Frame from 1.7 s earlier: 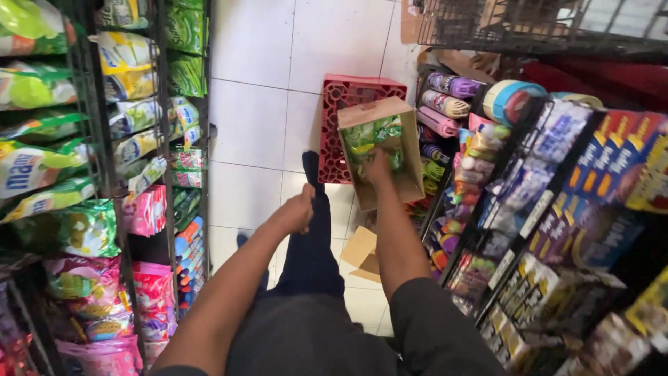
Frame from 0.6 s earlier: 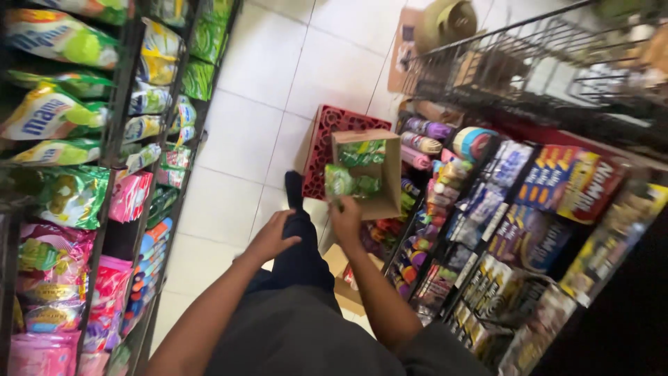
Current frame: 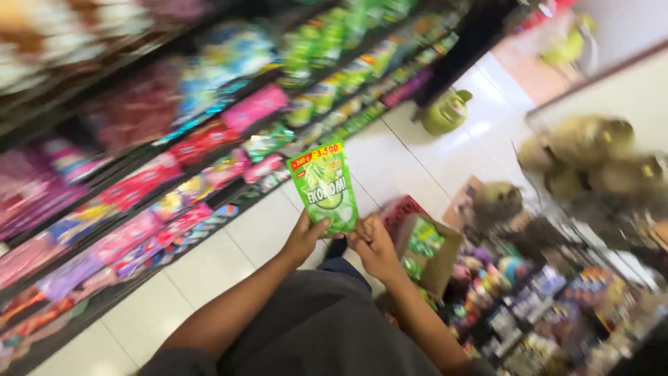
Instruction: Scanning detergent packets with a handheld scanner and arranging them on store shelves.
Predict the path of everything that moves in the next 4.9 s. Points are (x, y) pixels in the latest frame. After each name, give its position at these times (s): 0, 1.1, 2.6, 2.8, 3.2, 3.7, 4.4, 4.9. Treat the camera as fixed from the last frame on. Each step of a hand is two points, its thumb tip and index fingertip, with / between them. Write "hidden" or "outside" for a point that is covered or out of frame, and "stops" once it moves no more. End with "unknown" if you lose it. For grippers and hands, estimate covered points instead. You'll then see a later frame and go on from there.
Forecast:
green Ekonomi detergent pouch: (325, 190) (127, 263) (92, 317) (77, 317) (57, 307) (58, 310) (72, 306) (52, 306)
black handheld barcode scanner: hidden (42, 169) (58, 148) (90, 218) (165, 287) (137, 331) (164, 303) (143, 247)
left hand: (328, 222)/(327, 203) (161, 307)/(151, 272) (116, 330)/(90, 303) (114, 335)/(84, 304) (87, 327)/(68, 301) (86, 337)/(66, 305) (74, 333)/(90, 299) (21, 335)/(59, 291)
right hand: (355, 241)/(366, 236) (184, 271)/(192, 271) (74, 159)/(69, 120) (119, 240)/(112, 197) (183, 304)/(179, 298) (146, 355)/(143, 343) (180, 321)/(170, 300) (144, 277)/(147, 260)

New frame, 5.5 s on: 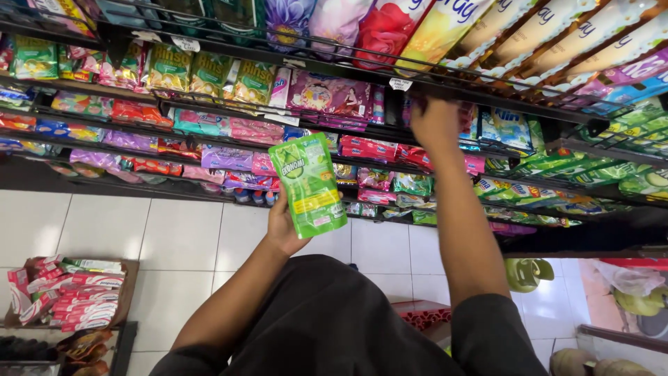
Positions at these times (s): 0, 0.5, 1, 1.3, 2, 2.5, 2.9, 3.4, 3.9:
green Ekonomi detergent pouch: (309, 186) (352, 182) (540, 233) outside outside outside outside outside outside
left hand: (280, 181)/(322, 173) (346, 192)/(344, 168) (505, 244)/(514, 208) (661, 226)/(656, 208) outside outside outside outside outside
right hand: (413, 105)/(420, 91) (365, 228)/(373, 193) (504, 248)/(501, 233) (666, 238)/outside outside outside outside outside outside

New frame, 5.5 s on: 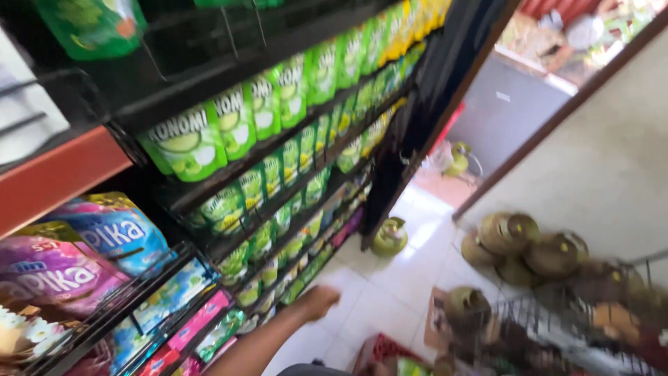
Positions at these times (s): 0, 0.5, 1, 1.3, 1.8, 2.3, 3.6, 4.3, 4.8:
left hand: (330, 302)/(332, 303) outside outside outside outside outside outside outside outside

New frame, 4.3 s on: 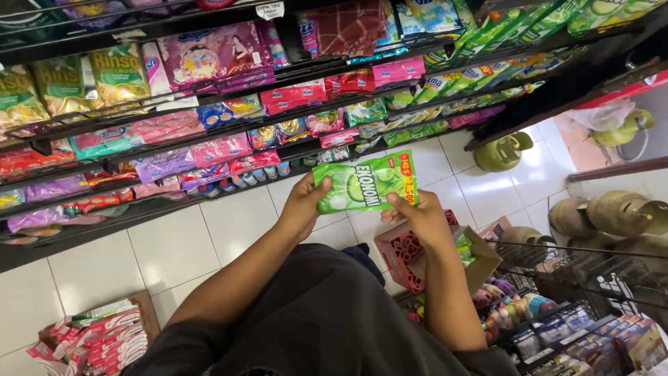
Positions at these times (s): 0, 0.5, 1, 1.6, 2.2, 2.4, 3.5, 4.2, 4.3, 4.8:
green Ekonomi detergent pouch: (365, 184) (379, 204) (394, 195) (331, 191) (263, 205) (220, 204) (127, 217) (114, 268) (113, 272) (99, 263)
black handheld barcode scanner: (292, 40) (292, 40) (292, 40) (292, 40) (292, 40) (291, 29) (253, 204) (226, 216) (225, 220) (221, 218)
left hand: (329, 179)/(338, 174) (370, 207)/(374, 185) (387, 195)/(381, 186) (292, 194)/(336, 189) (283, 215)/(273, 196) (245, 217)/(236, 196) (154, 225)/(148, 205) (148, 262)/(134, 249) (147, 265)/(132, 251) (134, 257)/(119, 242)
right hand: (390, 197)/(386, 200) (386, 208)/(395, 174) (412, 182)/(411, 177) (366, 202)/(357, 199) (320, 83)/(327, 50) (283, 48)/(306, 10) (264, 241)/(239, 210) (242, 239)/(241, 235) (237, 240)/(241, 235) (233, 239)/(236, 234)

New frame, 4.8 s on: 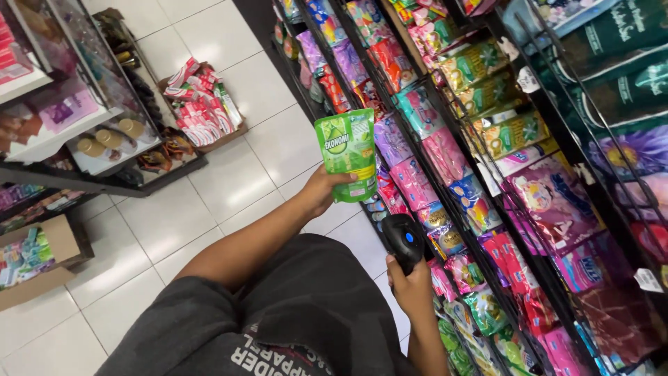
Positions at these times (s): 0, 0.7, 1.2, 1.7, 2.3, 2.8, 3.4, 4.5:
green Ekonomi detergent pouch: (349, 156) (364, 165) (371, 167) (382, 170) (387, 178) (431, 230) (419, 346) outside
black handheld barcode scanner: (404, 242) (407, 248) (411, 252) (553, 263) (588, 263) (588, 270) stops
left hand: (355, 178)/(359, 159) (362, 187)/(372, 170) (368, 190)/(379, 172) (380, 195)/(391, 177) (385, 202)/(396, 186) (412, 238)/(427, 232) (407, 326)/(433, 326) outside
right hand: (387, 257)/(390, 257) (391, 263)/(391, 270) (394, 267)/(395, 274) (521, 277)/(556, 266) (580, 252)/(600, 257) (396, 257)/(435, 250) (401, 334)/(409, 329) outside

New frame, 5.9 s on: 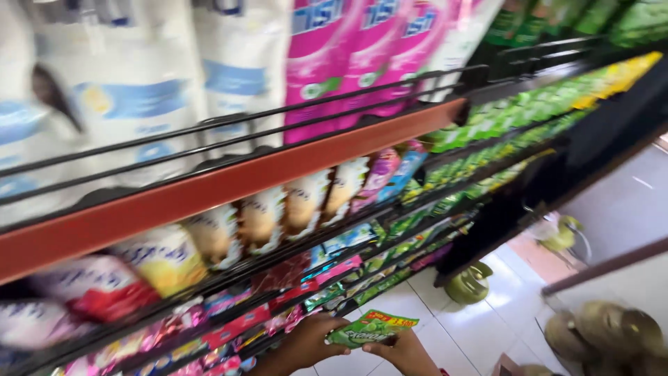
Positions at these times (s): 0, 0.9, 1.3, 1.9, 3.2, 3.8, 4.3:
green Ekonomi detergent pouch: (371, 330) outside outside outside outside stops
left hand: (348, 357)/(350, 329) (553, 186)/(560, 174) (567, 102)/(577, 77) (544, 103)/(563, 55) (542, 101)/(550, 65) (540, 101)/(550, 66) (554, 107)/(571, 76)
right hand: (366, 351)/(366, 324) outside (621, 2)/(631, 24) outside/(617, 5) (639, 16)/(640, 20) (645, 17)/(645, 20) (631, 75)/(627, 79)

